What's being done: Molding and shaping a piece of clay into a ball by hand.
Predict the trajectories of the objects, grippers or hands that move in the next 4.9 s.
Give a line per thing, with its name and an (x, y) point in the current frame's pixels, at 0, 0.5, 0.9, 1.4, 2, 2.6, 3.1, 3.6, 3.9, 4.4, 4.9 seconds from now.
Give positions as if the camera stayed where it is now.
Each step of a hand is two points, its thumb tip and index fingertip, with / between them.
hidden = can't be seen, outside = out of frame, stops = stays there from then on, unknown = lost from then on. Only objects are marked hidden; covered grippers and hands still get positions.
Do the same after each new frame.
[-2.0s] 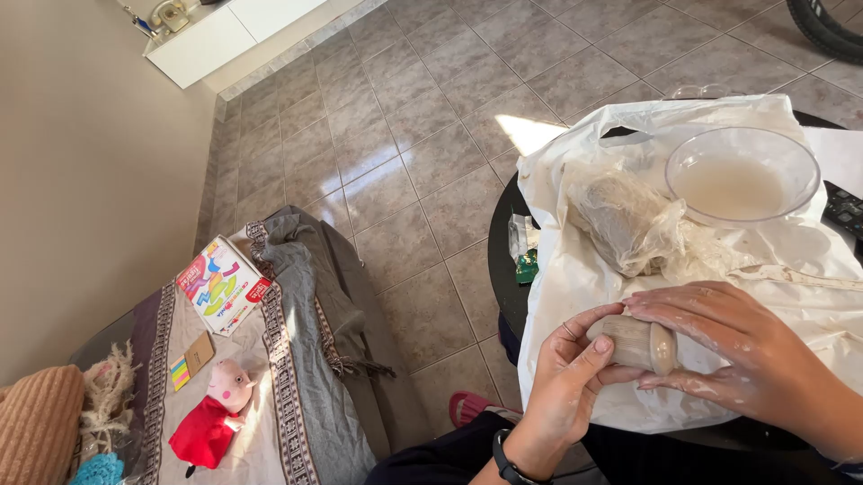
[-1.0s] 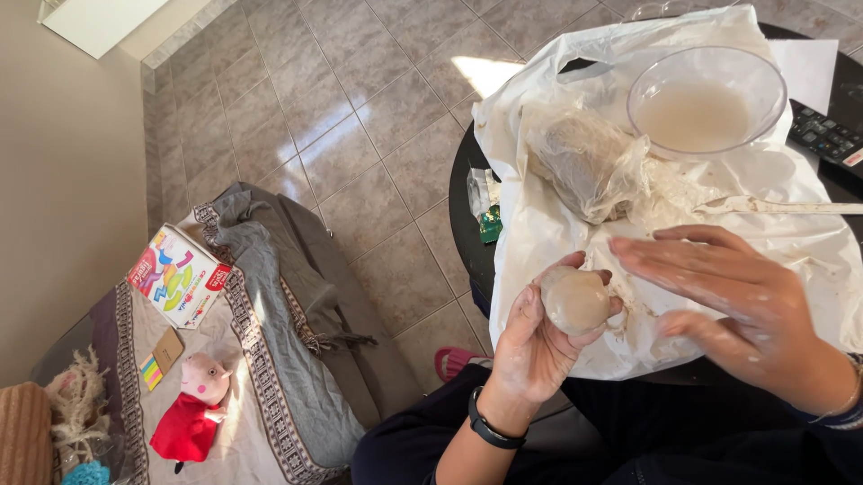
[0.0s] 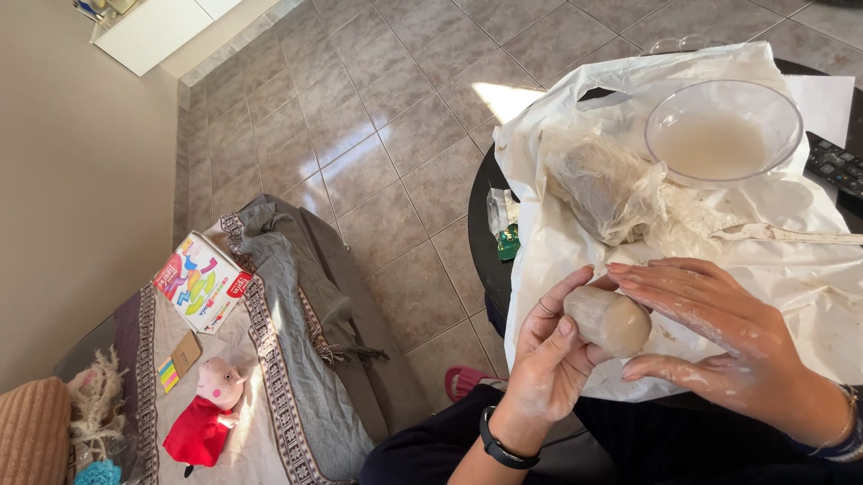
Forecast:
small grey clay lump: (608, 321) (609, 311) (607, 311) (624, 321) (603, 313) (591, 307) (580, 310) (598, 319) (600, 316) (588, 313) (595, 322)
left hand: (570, 315)/(588, 271) (590, 316)/(603, 275) (582, 312)/(589, 275) (607, 328)/(607, 283) (578, 316)/(584, 277) (561, 309)/(568, 269) (529, 302)/(564, 270) (551, 302)/(589, 279) (549, 301)/(587, 278) (542, 300)/(573, 274) (554, 311)/(577, 277)
right hand: (625, 378)/(627, 279) (627, 365)/(605, 341) (624, 359)/(624, 272) (642, 314)/(637, 292) (662, 286)/(650, 270) (653, 338)/(622, 276) (691, 360)/(649, 316) (639, 372)/(605, 308) (633, 384)/(589, 335) (636, 378)/(594, 333) (653, 356)/(623, 294)

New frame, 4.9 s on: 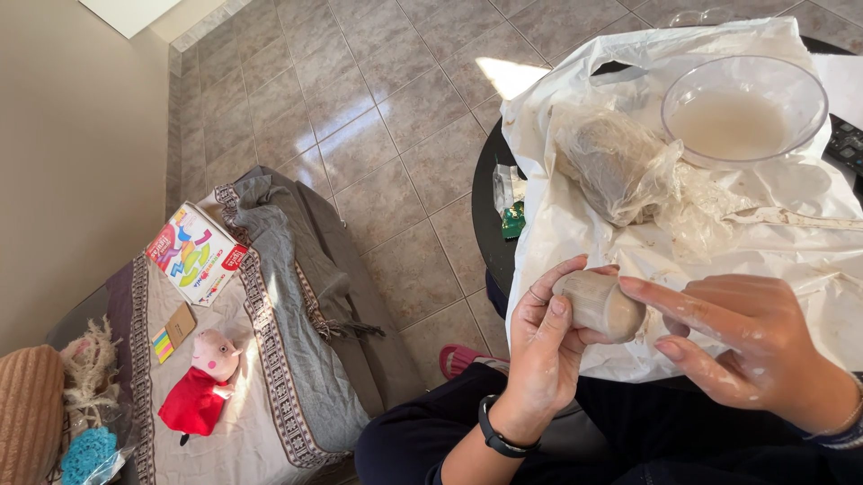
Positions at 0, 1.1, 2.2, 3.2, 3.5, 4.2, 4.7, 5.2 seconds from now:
small grey clay lump: (600, 304) (588, 300) (607, 298) (608, 300) (613, 301) (663, 342) (609, 305) (618, 293)
left hand: (560, 292)/(583, 259) (544, 290)/(568, 257) (584, 303)/(590, 263) (590, 312)/(572, 247) (609, 329)/(592, 262) (660, 385)/(649, 315) (601, 317)/(587, 267) (593, 309)/(585, 255)
right hand: (658, 340)/(631, 277) (640, 373)/(599, 341) (653, 356)/(618, 318) (628, 342)/(620, 276) (636, 335)/(627, 273) (727, 272)/(660, 259) (626, 336)/(608, 289) (616, 334)/(604, 272)

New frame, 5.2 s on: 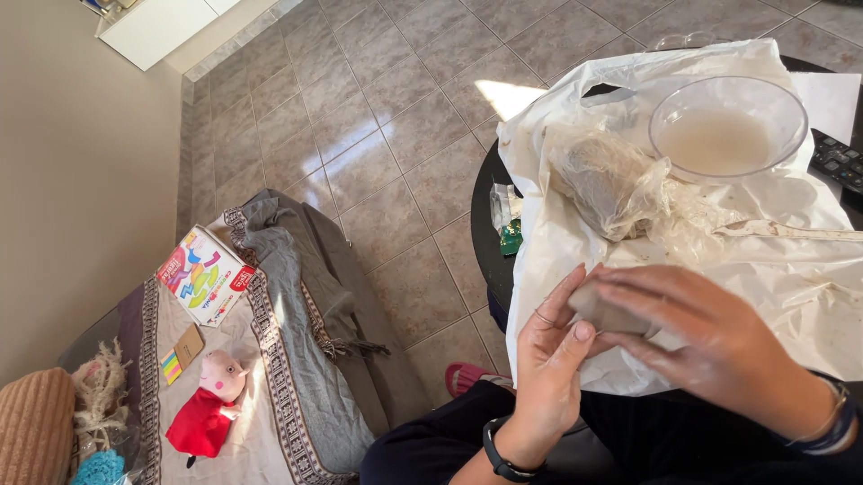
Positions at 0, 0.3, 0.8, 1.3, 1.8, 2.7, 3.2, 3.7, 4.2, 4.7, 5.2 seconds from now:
small grey clay lump: (612, 306) (674, 250) (656, 296) (648, 313) (645, 323) (624, 339) (604, 318) (607, 331) stops
left hand: (589, 322)/(580, 269) (582, 332)/(584, 278) (660, 365)/(608, 278) (647, 351)/(628, 294) (631, 350)/(631, 288) (632, 347)/(611, 291) (626, 358)/(590, 287) stops
right hand: (612, 347)/(597, 286) (710, 228)/(659, 226) (671, 280)/(628, 274) (638, 333)/(633, 260) (612, 353)/(630, 252) (614, 392)/(614, 353) (689, 371)/(659, 324) (689, 381)/(658, 323) stops

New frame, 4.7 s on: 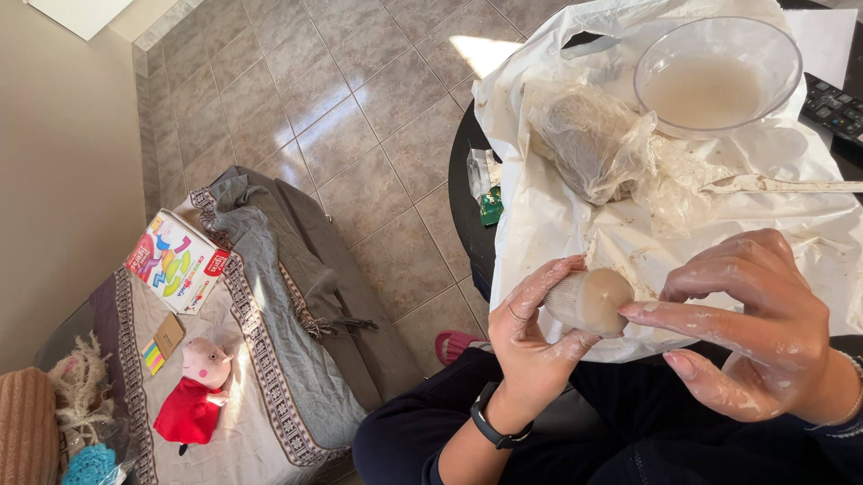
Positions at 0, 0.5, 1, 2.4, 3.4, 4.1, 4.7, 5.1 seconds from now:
left hand: (605, 330)/(566, 266) (610, 329)/(571, 263) (614, 330)/(575, 262) (610, 327)/(573, 265) (605, 329)/(566, 263) (609, 330)/(570, 262) (617, 331)/(585, 265) (619, 323)/(575, 265)
right hand: (672, 352)/(640, 304) (678, 354)/(646, 300) (670, 349)/(642, 297) (671, 347)/(643, 298) (739, 274)/(712, 270) (740, 269)/(732, 280) (655, 297)/(692, 280) (649, 305)/(671, 297)

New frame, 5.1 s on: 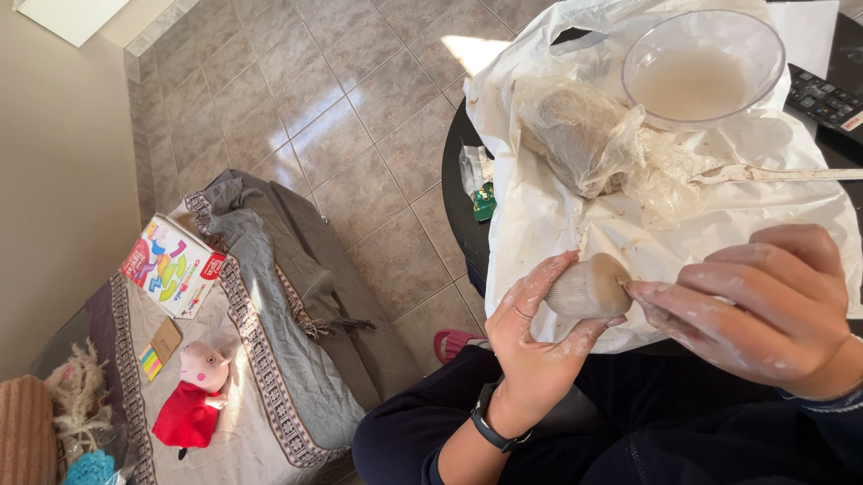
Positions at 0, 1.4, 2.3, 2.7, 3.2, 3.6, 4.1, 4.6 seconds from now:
small grey clay lump: (589, 288) (604, 300) (606, 311) (609, 316) (602, 320) (615, 309) (598, 293) (618, 290)
left hand: (612, 315)/(568, 258) (619, 343)/(595, 267) (618, 356)/(591, 273) (622, 359)/(596, 278) (629, 338)/(617, 280) (639, 342)/(615, 273) (623, 324)/(587, 262) (604, 306)/(614, 287)
right hand: (642, 297)/(664, 289) (661, 330)/(626, 285) (666, 345)/(626, 286) (661, 353)/(615, 292) (618, 359)/(606, 336) (657, 351)/(629, 332) (631, 304)/(611, 255) (638, 288)/(613, 256)

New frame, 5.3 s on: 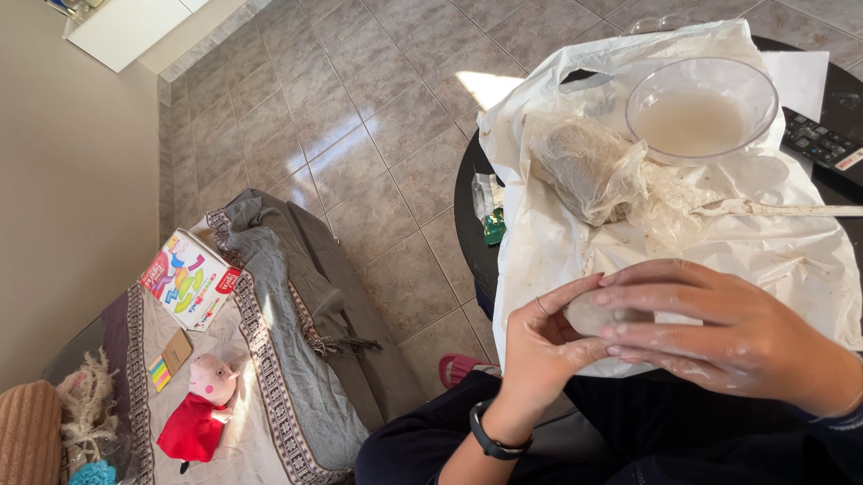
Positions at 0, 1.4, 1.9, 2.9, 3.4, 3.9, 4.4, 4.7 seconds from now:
small grey clay lump: (608, 314) (607, 301) (609, 300) (701, 230) (847, 216) outside outside (859, 271)
left hand: (612, 343)/(599, 278) (600, 324)/(593, 272) (602, 318)/(597, 267) (558, 294)/(577, 281) (549, 301)/(563, 279) (523, 305)/(531, 262) (539, 303)/(548, 270) (540, 303)/(549, 273)
right hand: (636, 362)/(610, 333) (660, 271)/(626, 274) (641, 282)/(623, 271) (722, 192)/(671, 209) outside/(858, 171) outside outside outside

